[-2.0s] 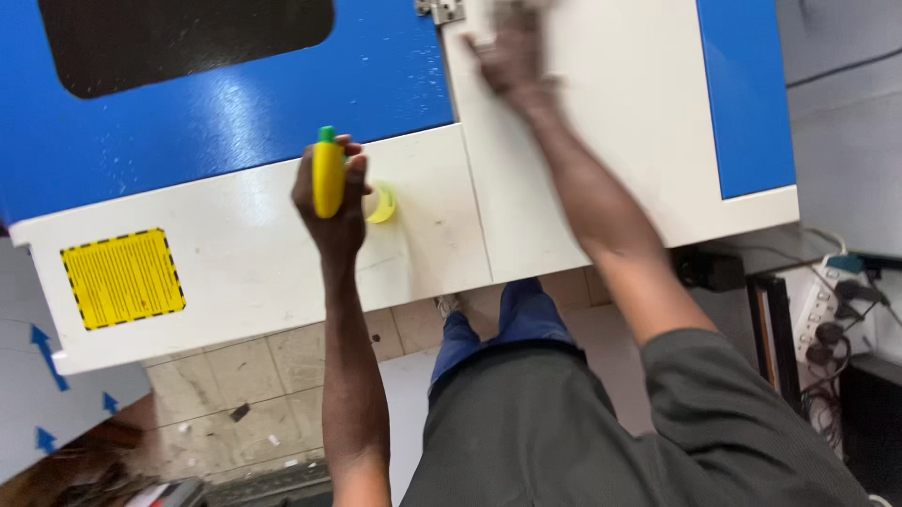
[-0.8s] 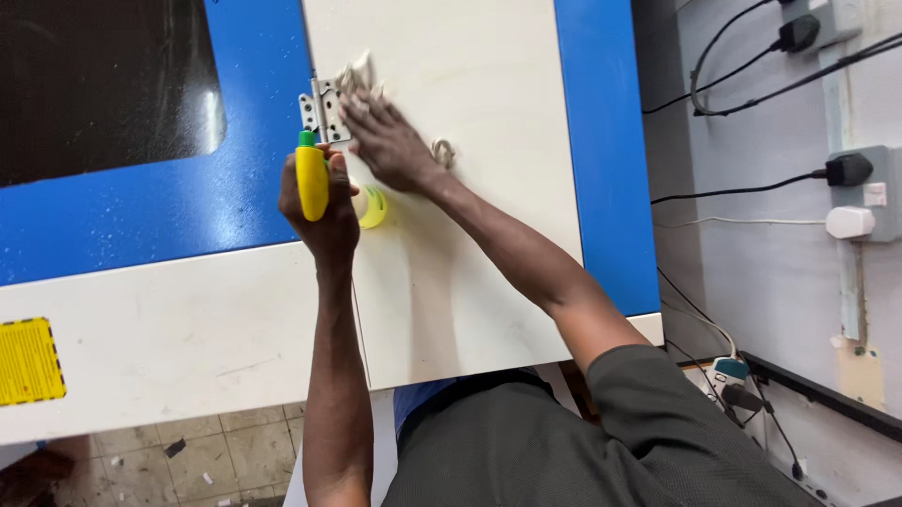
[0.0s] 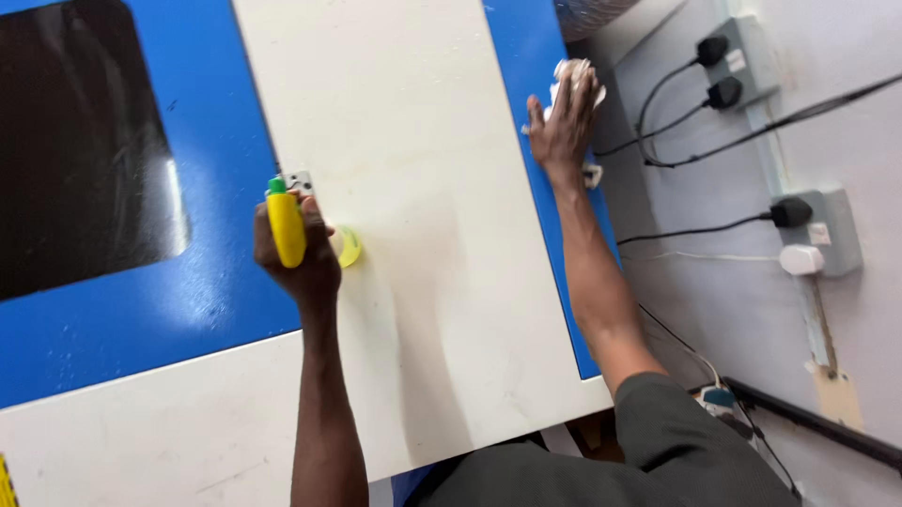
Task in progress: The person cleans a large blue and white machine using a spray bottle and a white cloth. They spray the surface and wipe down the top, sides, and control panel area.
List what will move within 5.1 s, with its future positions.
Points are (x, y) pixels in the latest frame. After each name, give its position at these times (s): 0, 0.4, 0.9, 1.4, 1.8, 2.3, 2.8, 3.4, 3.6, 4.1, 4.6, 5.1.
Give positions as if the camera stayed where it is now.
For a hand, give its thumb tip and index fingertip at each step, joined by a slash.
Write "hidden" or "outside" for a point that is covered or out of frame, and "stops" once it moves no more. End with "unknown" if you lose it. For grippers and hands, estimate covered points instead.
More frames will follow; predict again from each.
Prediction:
yellow spray bottle with green nozzle: (302, 234) (301, 227) (324, 202) (337, 180) (337, 176) (335, 176) (333, 167) (302, 126) (288, 105) (292, 89) (287, 54) (286, 35)
white cloth rag: (569, 106) (339, 123) (548, 198) (475, 4) (346, 33) (583, 133) outside outside (506, 0) outside (363, 3) (473, 101)
left hand: (305, 206)/(299, 209) (303, 198)/(301, 202) (331, 172)/(326, 177) (343, 155)/(325, 136) (342, 147)/(322, 132) (341, 152)/(319, 134) (339, 150)/(329, 141) (304, 103)/(284, 85) (290, 84)/(270, 61) (303, 75)/(283, 57) (290, 37)/(277, 17) (295, 28)/outside
right hand: (527, 88)/(570, 52) (301, 169)/(278, 125) (541, 228)/(534, 195) (418, 3)/outside (310, 59)/(304, 20) (551, 146)/(579, 112) outside (330, 29)/(352, 14) (460, 16)/outside outside (334, 46)/outside (431, 128)/(455, 89)

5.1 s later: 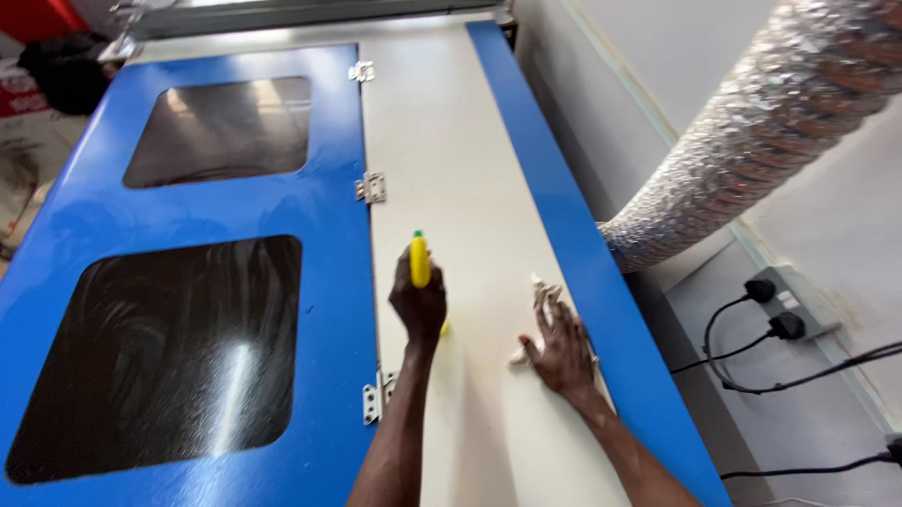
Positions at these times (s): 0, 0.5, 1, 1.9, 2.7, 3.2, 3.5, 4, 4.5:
yellow spray bottle with green nozzle: (423, 272) (432, 275) (417, 257) (419, 254) (412, 253) (438, 296) (366, 428) (280, 497) (304, 463)
white cloth rag: (552, 321) (438, 256) (435, 238) (424, 232) (600, 231) (626, 357) (605, 330) (471, 413) (491, 265)
left hand: (430, 268)/(418, 251) (445, 276)/(427, 252) (428, 253)/(406, 232) (424, 247)/(413, 227) (413, 244)/(417, 231) (440, 301)/(446, 279) (380, 432)/(377, 398) (289, 489)/(277, 461) (317, 453)/(301, 438)
right hand: (515, 341)/(536, 310) (418, 290)/(427, 260) (431, 283)/(409, 241) (353, 270)/(369, 214) (574, 226)/(590, 196) (592, 365)/(612, 331) (562, 327)/(597, 299) (442, 461)/(456, 409) (466, 257)/(497, 232)

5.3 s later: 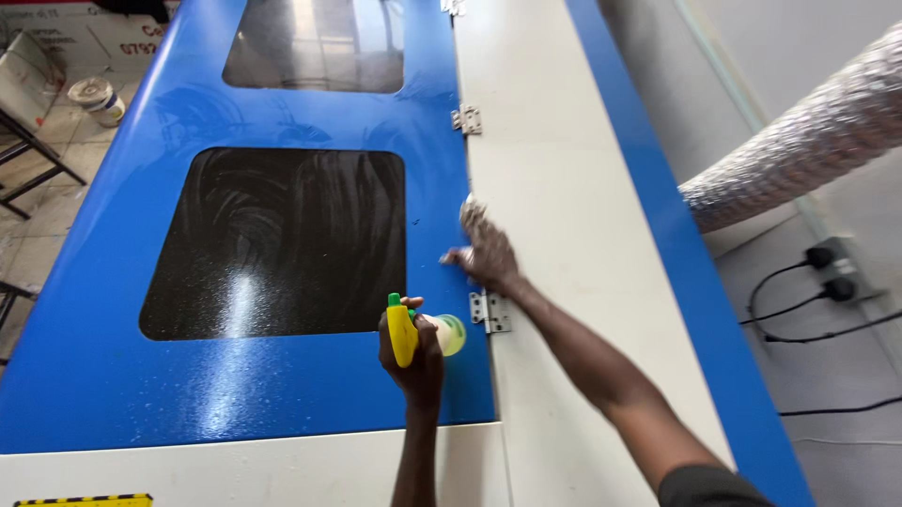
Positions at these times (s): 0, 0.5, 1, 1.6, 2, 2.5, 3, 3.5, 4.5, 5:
yellow spray bottle with green nozzle: (419, 334) (436, 378) (414, 435) (346, 468) (255, 492) (311, 398) (351, 349) (354, 346) (351, 334) (352, 329)
white cloth rag: (474, 232) (515, 420) (597, 353) (541, 396) (360, 476) (608, 432) (527, 229) (404, 335) (549, 274) (457, 175)
left hand: (418, 321)/(412, 309) (444, 381)/(445, 357) (418, 426)/(416, 401) (356, 464)/(356, 437) (266, 477)/(260, 456) (318, 392)/(313, 366) (356, 339)/(344, 319) (356, 335)/(344, 317) (354, 319)/(340, 315) (355, 315)/(343, 306)
right hand: (442, 256)/(461, 219) (533, 442)/(513, 414) (583, 377)/(602, 340) (496, 402)/(516, 378) outside/(311, 473) (591, 421)/(624, 401) (509, 212)/(524, 196) (400, 370)/(377, 336) (550, 280)/(539, 290) (417, 184)/(439, 159)

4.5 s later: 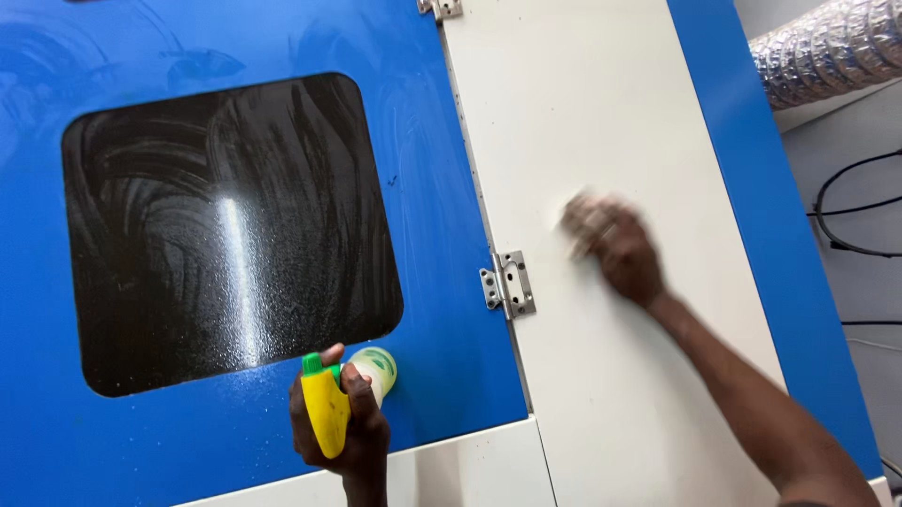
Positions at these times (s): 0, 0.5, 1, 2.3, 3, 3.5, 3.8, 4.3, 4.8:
yellow spray bottle with green nozzle: (345, 394) (345, 387) (336, 395) outside outside outside outside outside outside
white cloth rag: (589, 225) (445, 87) (459, 382) outside (506, 481) (587, 432) (596, 460) (571, 482) outside
left hand: (345, 372)/(324, 371) (345, 366)/(325, 359) (344, 374)/(319, 361) outside outside outside outside outside outside
right hand: (592, 237)/(575, 245) (389, 114)/(415, 65) (442, 434)/(424, 409) outside (504, 467)/(496, 451) (577, 440)/(589, 390) (574, 463)/(575, 413) (503, 477)/(521, 410) outside

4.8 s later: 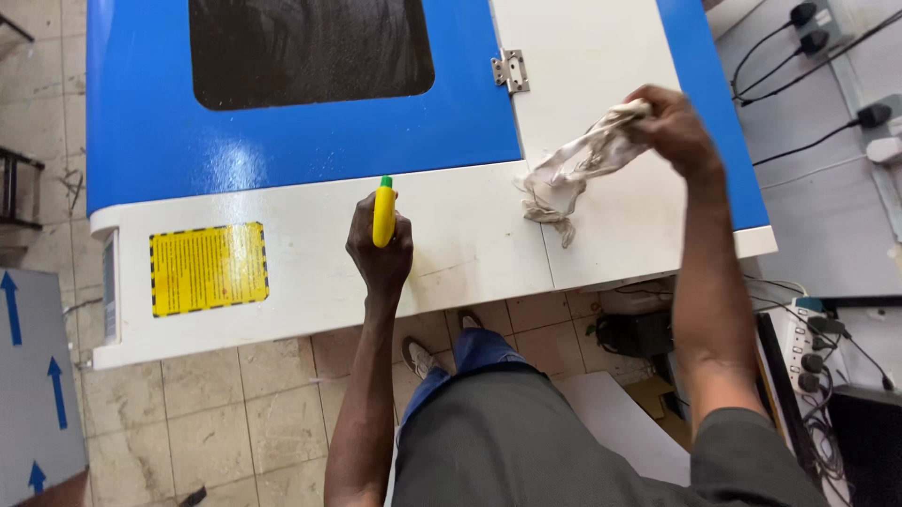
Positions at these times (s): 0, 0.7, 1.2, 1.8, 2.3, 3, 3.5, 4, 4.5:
yellow spray bottle with green nozzle: (385, 217) (388, 223) (388, 225) (381, 221) (394, 207) (419, 200) stops
white cloth rag: (575, 166) (573, 183) (579, 175) (579, 188) stops
left hand: (393, 223)/(386, 201) (395, 219)/(394, 199) (395, 218)/(390, 200) (390, 224)/(390, 203) (401, 215)/(400, 188) (427, 196)/(430, 172) stops
right hand: (618, 127)/(615, 117) (534, 179)/(534, 157) (540, 134)/(529, 112) (519, 147)/(507, 133) (520, 179)/(512, 160) (522, 145)/(519, 136) (531, 166)/(524, 170) (524, 160)/(517, 155) (522, 151)/(516, 147)

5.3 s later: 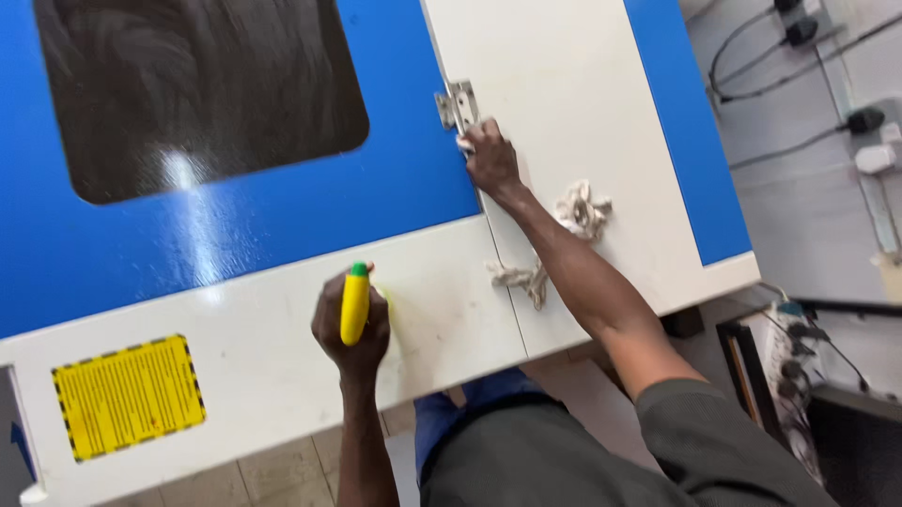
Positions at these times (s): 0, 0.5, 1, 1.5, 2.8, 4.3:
yellow spray bottle with green nozzle: (357, 306) (356, 305) (353, 295) (357, 289) (386, 272) (389, 266)
white cloth rag: (552, 228) (555, 233) (548, 236) (550, 240) (523, 219) (521, 217)
left hand: (366, 294)/(363, 279) (367, 295)/(366, 280) (363, 292)/(361, 274) (364, 295)/(365, 274) (397, 264)/(395, 246) (399, 256)/(394, 238)
right hand: (473, 150)/(462, 143) (465, 157)/(458, 147) (478, 211)/(476, 203) (485, 227)/(489, 220) (457, 101)/(455, 94) (427, 134)/(423, 100)

